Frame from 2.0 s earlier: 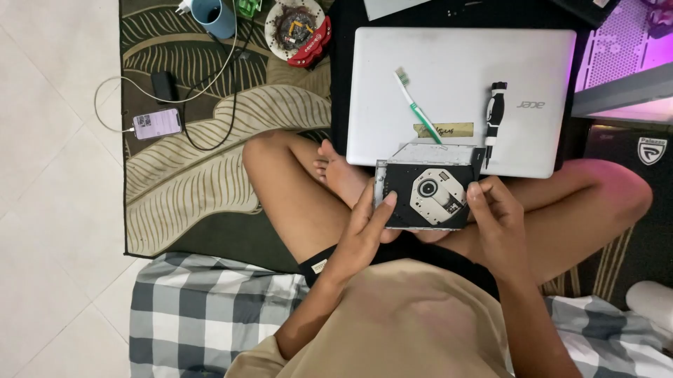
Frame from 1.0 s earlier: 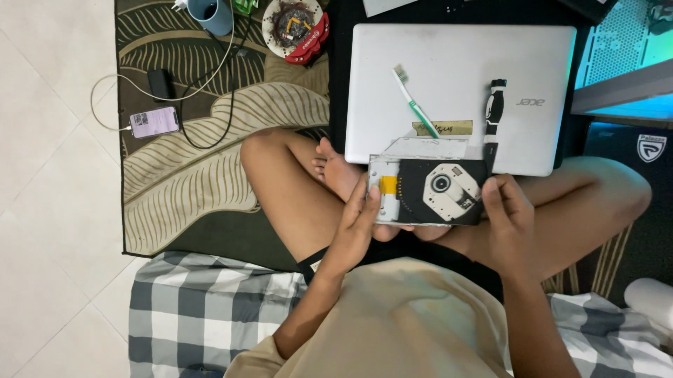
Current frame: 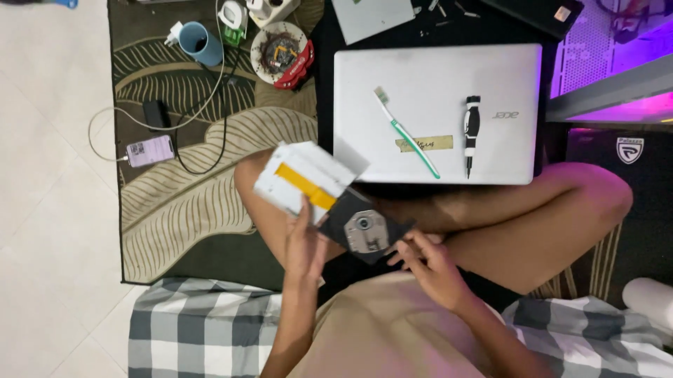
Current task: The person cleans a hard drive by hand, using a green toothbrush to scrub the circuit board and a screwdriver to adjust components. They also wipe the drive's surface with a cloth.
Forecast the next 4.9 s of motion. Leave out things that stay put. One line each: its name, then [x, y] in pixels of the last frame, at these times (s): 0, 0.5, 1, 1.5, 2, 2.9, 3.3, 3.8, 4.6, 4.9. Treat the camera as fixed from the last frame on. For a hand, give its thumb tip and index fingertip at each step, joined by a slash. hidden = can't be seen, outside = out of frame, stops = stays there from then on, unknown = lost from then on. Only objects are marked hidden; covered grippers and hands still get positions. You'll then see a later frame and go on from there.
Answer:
optical disc drive with yellow ribbon cable: [330, 204] [299, 204] [383, 133] [402, 123] [393, 128] [393, 132] [393, 132] [401, 125] stops
green and white toothbrush: [406, 134] [411, 124] [523, 108] [508, 109] [501, 102] [498, 111] stops
black and white screwdriver: [471, 132] [471, 132] [471, 132] [471, 132] [471, 132] [471, 132] [471, 132] [471, 132] [471, 132] [469, 103]
small green circuit board: hidden outside outside outside outside outside [373, 93] [366, 97] [368, 90] [373, 91]
left hand: [304, 195]/[303, 179] [268, 195]/[272, 179] [383, 101]/[370, 90] [405, 87]/[390, 71] [381, 97]/[359, 71] [385, 92]/[381, 70] [383, 96]/[389, 90] [369, 94]/[383, 97] [370, 88]/[384, 90] [377, 90]/[390, 90]
right hand: [401, 245]/[395, 246] [411, 147]/[429, 137] [512, 133]/[518, 149] [496, 133]/[510, 144] [490, 129]/[515, 133] outside [385, 115]/[389, 108] [395, 185]/[412, 143] [442, 104]/[469, 85] [460, 99]/[479, 77]

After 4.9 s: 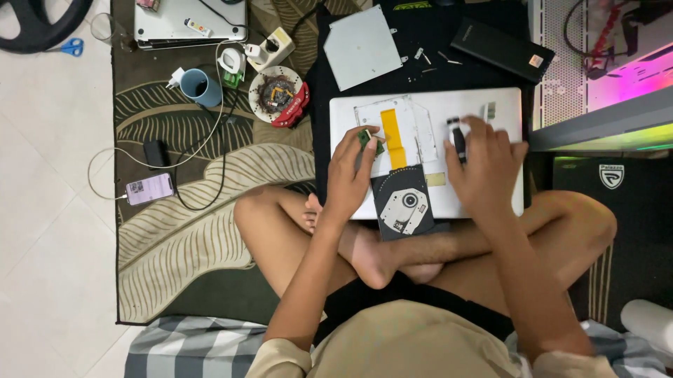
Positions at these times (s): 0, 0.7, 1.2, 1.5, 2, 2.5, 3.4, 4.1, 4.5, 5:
black and white screwdriver: [459, 145] [462, 118] stops
small green circuit board: [369, 141] [368, 139] [368, 136] [366, 136] [375, 111] [382, 115] stops
left hand: [372, 139]/[384, 138] [371, 137]/[382, 137] [371, 135]/[381, 135] [369, 135]/[382, 134] [374, 113]/[377, 100] [380, 118]/[381, 108] [379, 120]/[378, 114] [383, 121]/[377, 113] [384, 122]/[378, 106] [373, 119]/[377, 106]
right hand: [450, 142]/[466, 123] [398, 118]/[393, 105] [400, 123]/[397, 121] stops

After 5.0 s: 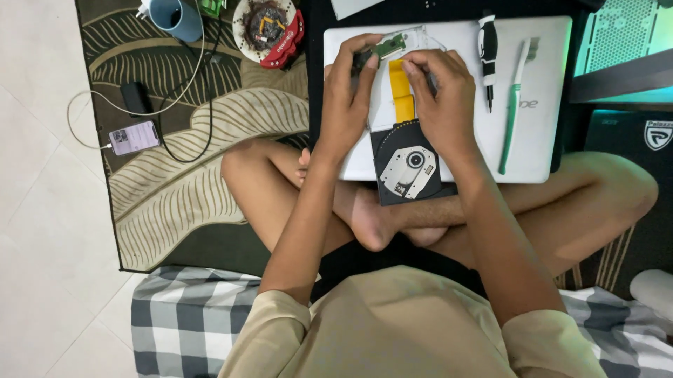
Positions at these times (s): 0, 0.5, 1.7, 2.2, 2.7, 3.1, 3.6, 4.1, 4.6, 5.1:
left hand: [373, 59]/[379, 40] [377, 62]/[385, 47] stops

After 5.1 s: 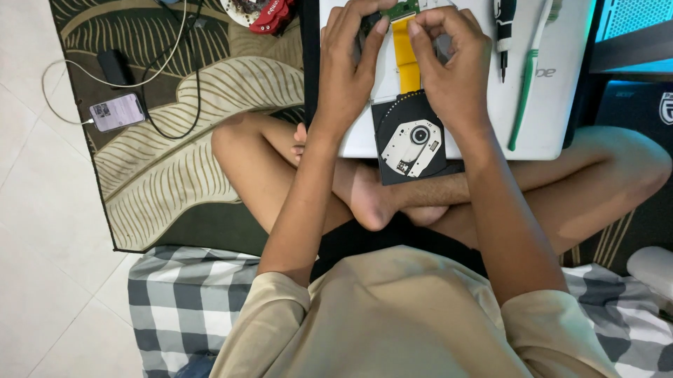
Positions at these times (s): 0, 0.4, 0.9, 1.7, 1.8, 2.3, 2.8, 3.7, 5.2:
left hand: [385, 24]/[392, 7] [384, 21]/[393, 8] [384, 22]/[391, 8] [383, 22]/[387, 18] [384, 21]/[388, 17] [382, 24]/[387, 16] [387, 22]/[397, 12] [385, 26]/[391, 21] [389, 26]/[397, 21]
right hand: [415, 24]/[414, 27] [414, 23]/[413, 27] [414, 24]/[412, 30] [413, 24]/[411, 28] [414, 25]/[413, 28] [414, 23]/[414, 27] [408, 27]/outside [410, 30]/[445, 4] [413, 31]/[445, 8]

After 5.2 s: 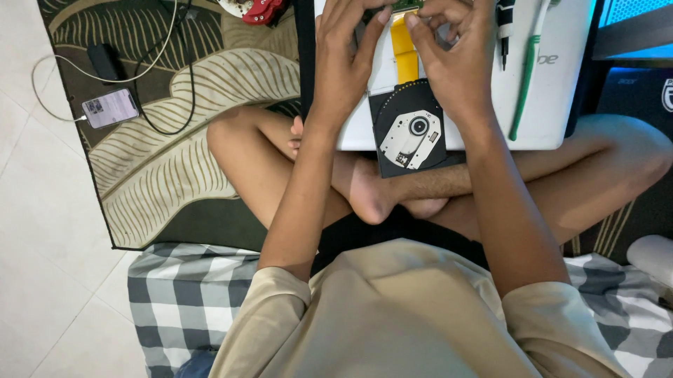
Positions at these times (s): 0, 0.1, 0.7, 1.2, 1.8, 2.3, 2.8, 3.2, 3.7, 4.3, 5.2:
small green circuit board: [400, 4] [401, 4] [401, 1] [401, 2] [404, 3] [405, 6] [404, 5] [403, 4] [404, 2] outside outside
left hand: [385, 12]/[394, 6] [385, 12]/[397, 3] [382, 11]/outside [385, 13]/[400, 0] [388, 15]/outside [387, 16]/[399, 4] [387, 14]/[399, 1] [385, 12]/outside [389, 15]/outside [381, 10]/outside [381, 8]/outside
right hand: [411, 17]/outside [411, 16]/outside [416, 14]/outside [414, 16]/outside [407, 21]/outside [405, 21]/outside [411, 18]/outside [415, 18]/outside [416, 17]/outside [409, 22]/outside [403, 4]/[404, 9]

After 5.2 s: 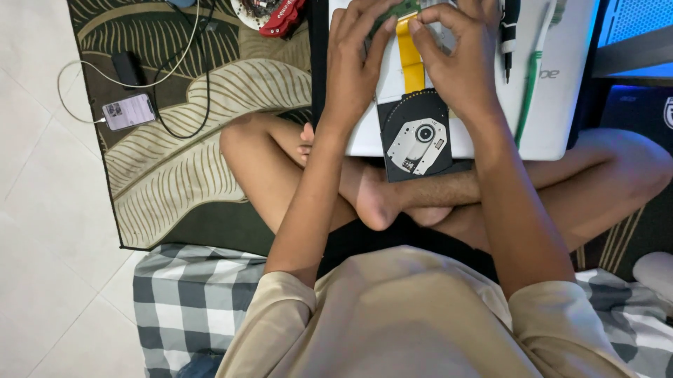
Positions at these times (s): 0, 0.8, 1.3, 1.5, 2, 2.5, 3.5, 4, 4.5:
left hand: [392, 22]/outside [397, 29]/[396, 5] [397, 31]/[395, 6] [396, 31]/[396, 5] [397, 30]/[399, 6] [396, 31]/[399, 5] [398, 24]/[402, 6] [382, 16]/outside [374, 22]/outside
right hand: [413, 20]/[413, 24] [411, 21]/[416, 26] [410, 22]/[418, 27] [411, 21]/[415, 26] [410, 21]/[414, 28] [414, 21]/[419, 30] [406, 23]/[412, 28] [416, 30]/outside [442, 23]/outside

